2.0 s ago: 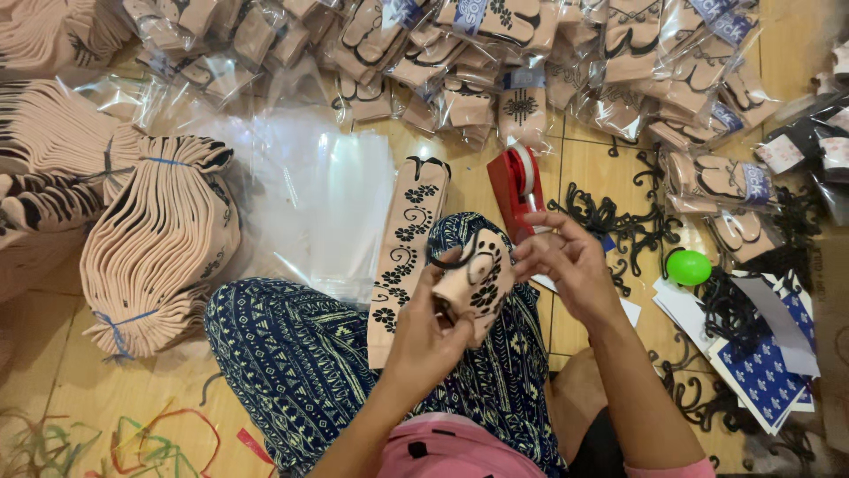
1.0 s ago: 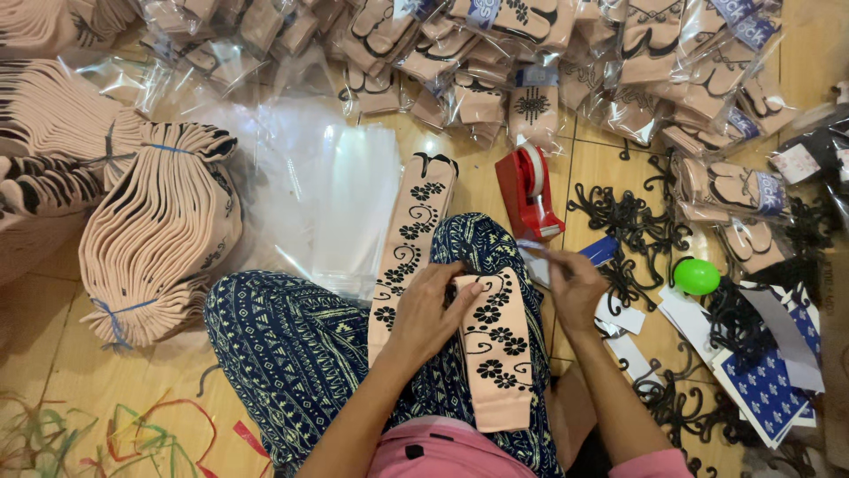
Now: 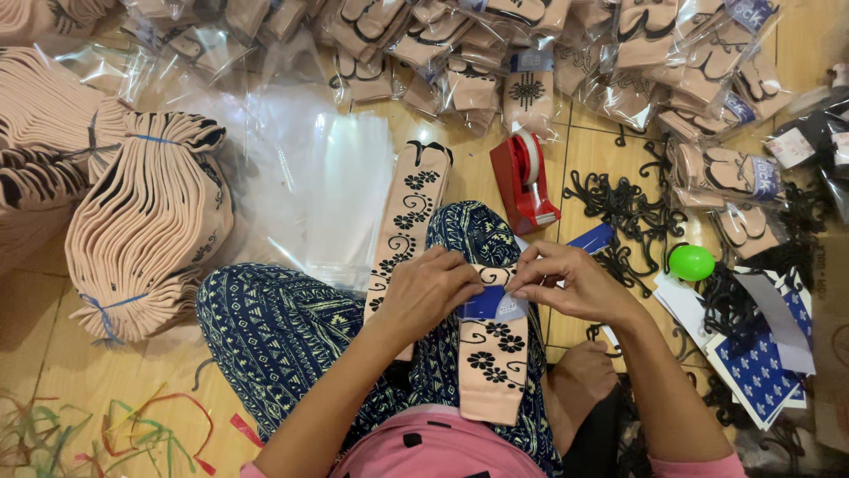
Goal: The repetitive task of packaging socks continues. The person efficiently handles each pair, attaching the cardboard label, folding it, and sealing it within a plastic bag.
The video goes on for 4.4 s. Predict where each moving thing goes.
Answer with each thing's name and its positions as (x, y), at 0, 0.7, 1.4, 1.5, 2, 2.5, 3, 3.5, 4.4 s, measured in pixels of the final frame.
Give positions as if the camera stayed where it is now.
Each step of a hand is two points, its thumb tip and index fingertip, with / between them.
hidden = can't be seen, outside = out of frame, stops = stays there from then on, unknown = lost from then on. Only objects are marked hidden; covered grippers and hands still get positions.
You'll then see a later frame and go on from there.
right hand: (515, 293)/(510, 289) (543, 216)/(542, 219) (559, 246)/(547, 245) (567, 248)/(560, 255) (552, 246)/(553, 246) (551, 245)/(551, 247) (540, 244)/(566, 237) (546, 253)/(562, 239) (543, 252)/(548, 261)

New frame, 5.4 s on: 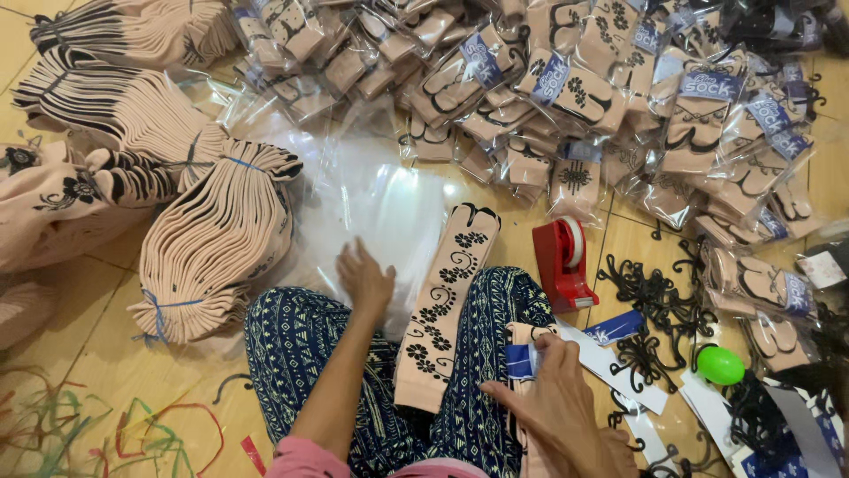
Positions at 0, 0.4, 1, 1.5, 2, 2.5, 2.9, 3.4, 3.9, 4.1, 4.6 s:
beige floral sock pair: (533, 385) (565, 349) (503, 340) (561, 410) (533, 382) (528, 349) (506, 308) (560, 419) (542, 423) (540, 425) (515, 345)
blue and white cardboard sock label: (524, 361) (566, 332) (505, 328) (550, 393) (530, 356) (533, 316) (478, 288) (566, 413) (549, 442) (547, 437) (483, 324)
clear plastic bag: (378, 246) (363, 251) (467, 332) (437, 326) (484, 289) (524, 303) (506, 306) (561, 406) (542, 416) (541, 418) (530, 353)
black plastic hanger hook: hidden (558, 272) (513, 259) (496, 323) (513, 288) (524, 264) (525, 290) (526, 326) (528, 364) (527, 362) (427, 279)
left hand: (392, 267)/(353, 238) (338, 248)/(335, 236) (467, 341)/(476, 332) (429, 315)/(441, 334) (505, 330)/(478, 287) (551, 370)/(545, 344) (551, 375)/(542, 362) (562, 364)/(563, 333) (534, 380)/(523, 361) (531, 375)/(520, 361) (432, 280)/(421, 263)
right hand: (484, 383)/(538, 341) (573, 331)/(582, 317) (498, 331)/(503, 347) (566, 368)/(556, 315) (532, 356)/(526, 342) (550, 359)/(582, 308) (553, 369)/(569, 307) (566, 334)/(550, 335) (536, 343)/(552, 377) (546, 338)/(560, 384) (621, 353)/(596, 371)

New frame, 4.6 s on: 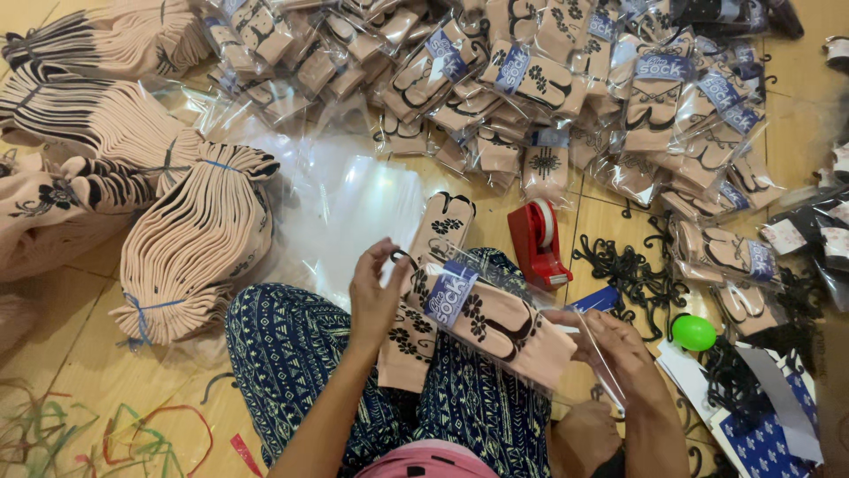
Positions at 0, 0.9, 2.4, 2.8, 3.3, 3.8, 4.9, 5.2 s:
beige floral sock pair: (491, 320) (500, 273) (562, 151) (533, 34) (533, 34) (533, 34) (533, 34) hidden
beige floral sock pair: (422, 292) (422, 292) (422, 292) (421, 275) (415, 307) (486, 313) (487, 332) (489, 331)
blue and white cardboard sock label: (451, 292) (511, 233) (526, 135) outside hidden hidden hidden hidden
clear plastic bag: (504, 325) (500, 277) (562, 151) (533, 34) (533, 34) (533, 34) (533, 34) hidden
black plastic hanger hook: (402, 260) (503, 200) hidden hidden hidden hidden hidden hidden
left hand: (406, 260)/(396, 246) (474, 313)/(473, 326) (445, 267)/(433, 229) (436, 308)/(432, 272) (418, 286)/(431, 288) (463, 306)/(465, 286) (472, 312)/(477, 299) (473, 311)/(479, 299)
right hand: (589, 318)/(568, 339) (523, 330)/(525, 343) (605, 151)/(600, 130) (464, 206)/(462, 207) (404, 338)/(418, 279) (497, 319)/(505, 300) (609, 284)/(622, 257) (627, 280)/(629, 276)

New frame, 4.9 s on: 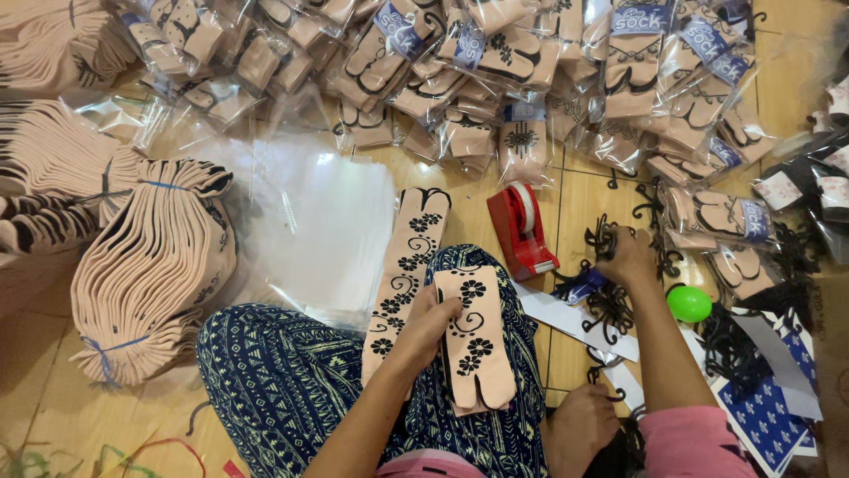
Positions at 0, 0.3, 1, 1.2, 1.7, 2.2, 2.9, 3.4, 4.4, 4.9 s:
beige floral sock pair: (474, 337) (475, 337) (477, 333) (476, 334) (485, 339) (477, 354) (485, 383) (484, 379) (493, 378) (496, 378)
blue and white cardboard sock label: (576, 320) (576, 320) (576, 320) (576, 320) (576, 320) (576, 320) (540, 306) (540, 298) (490, 340) (492, 333)
red tape dispenser: (520, 231) (520, 231) (519, 213) stops
black plastic hanger hook: hidden hidden hidden hidden (579, 232) (488, 278) (438, 330) (473, 306) hidden hidden
left hand: (458, 314)/(463, 298) (458, 314)/(464, 298) (460, 312)/(462, 294) (457, 313)/(460, 297) (474, 296)/(477, 296) (471, 299)/(492, 306) (474, 348)/(469, 315) (473, 321)/(469, 303) (467, 340)/(470, 325) (489, 316)/(480, 315)
right hand: (601, 261)/(613, 231) (620, 254)/(621, 250) (504, 249)/(540, 226) (524, 272)/(541, 237) (580, 247)/(583, 238) (490, 305)/(472, 253) (531, 319)/(529, 290) (531, 307)/(529, 294) (520, 344)/(516, 326) (505, 322)/(503, 319)

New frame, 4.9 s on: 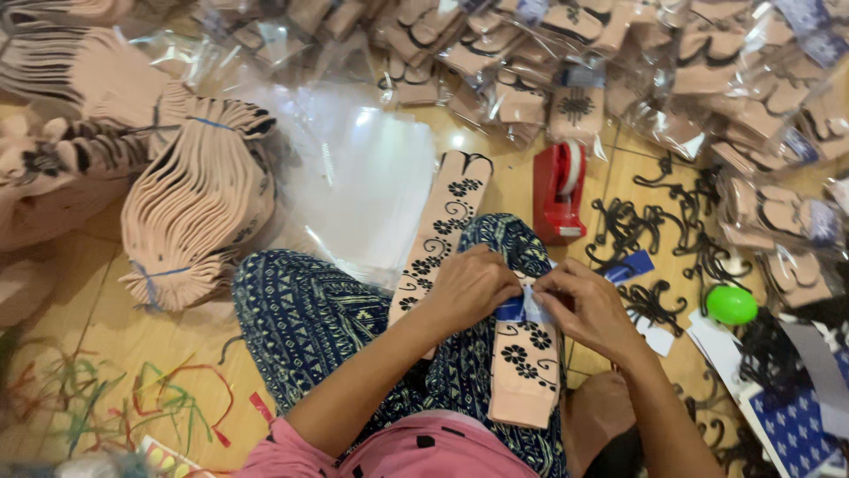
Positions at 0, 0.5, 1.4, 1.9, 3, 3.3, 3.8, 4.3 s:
beige floral sock pair: (525, 351) (529, 346) (534, 350) (531, 330) (524, 321) (578, 376) (533, 316) (527, 303)
blue and white cardboard sock label: (523, 307) (529, 304) (525, 307) (522, 309) (525, 284) (552, 337) (517, 278) (513, 258)
clear plastic bag: hidden hidden hidden (370, 199) (470, 269) (441, 277) (467, 235) (478, 240)
black plastic hanger hook: hidden hidden hidden hidden (538, 217) (524, 218) (505, 219) (485, 222)
left hand: (522, 290)/(512, 288) (516, 291)/(511, 289) (518, 293)/(510, 294) (368, 229)/(321, 207) (461, 288)/(465, 303) (430, 263)/(437, 276) (497, 260)/(487, 230) (510, 275)/(494, 262)
right hand: (537, 298)/(535, 294) (551, 259)/(551, 244) (518, 311)/(539, 315) (484, 320)/(539, 293) (542, 284)/(556, 324) (575, 321)/(558, 264) (520, 326)/(519, 328) (540, 337)/(544, 304)

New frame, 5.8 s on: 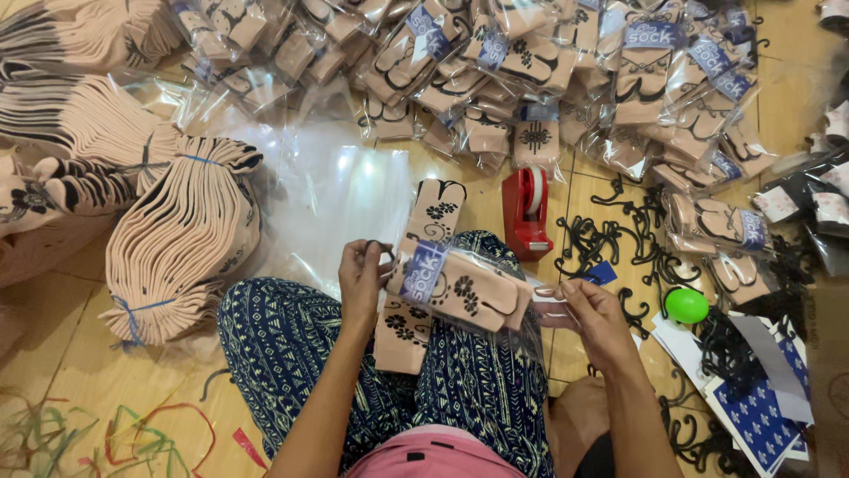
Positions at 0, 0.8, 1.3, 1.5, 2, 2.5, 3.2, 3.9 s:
beige floral sock pair: (463, 288) (444, 283) (457, 298) (462, 300) (479, 275) (515, 250) (494, 256) (501, 257)
blue and white cardboard sock label: (423, 271) (400, 279) (418, 290) (419, 287) (425, 287) (458, 255) (501, 212) (519, 229)
clear plastic bag: (467, 292) (471, 288) (474, 301) (479, 305) (500, 269) (518, 247) (495, 263) (501, 259)
black plastic hanger hook: (385, 256) (358, 270) (378, 267) (365, 276) hidden hidden (503, 185) hidden
left hand: (376, 242)/(379, 246) (355, 262)/(355, 263) (387, 265)/(402, 268) (362, 271)/(377, 268) (383, 282)/(386, 273) (482, 265)/(496, 259) (468, 286)/(456, 307) (462, 250)/(475, 275)
right hand: (565, 282)/(558, 298) (560, 293)/(563, 285) (507, 322)/(513, 316) (523, 321)/(526, 320) (551, 275)/(555, 264) (581, 265)/(581, 256) (540, 267)/(538, 274) (490, 337)/(491, 245)

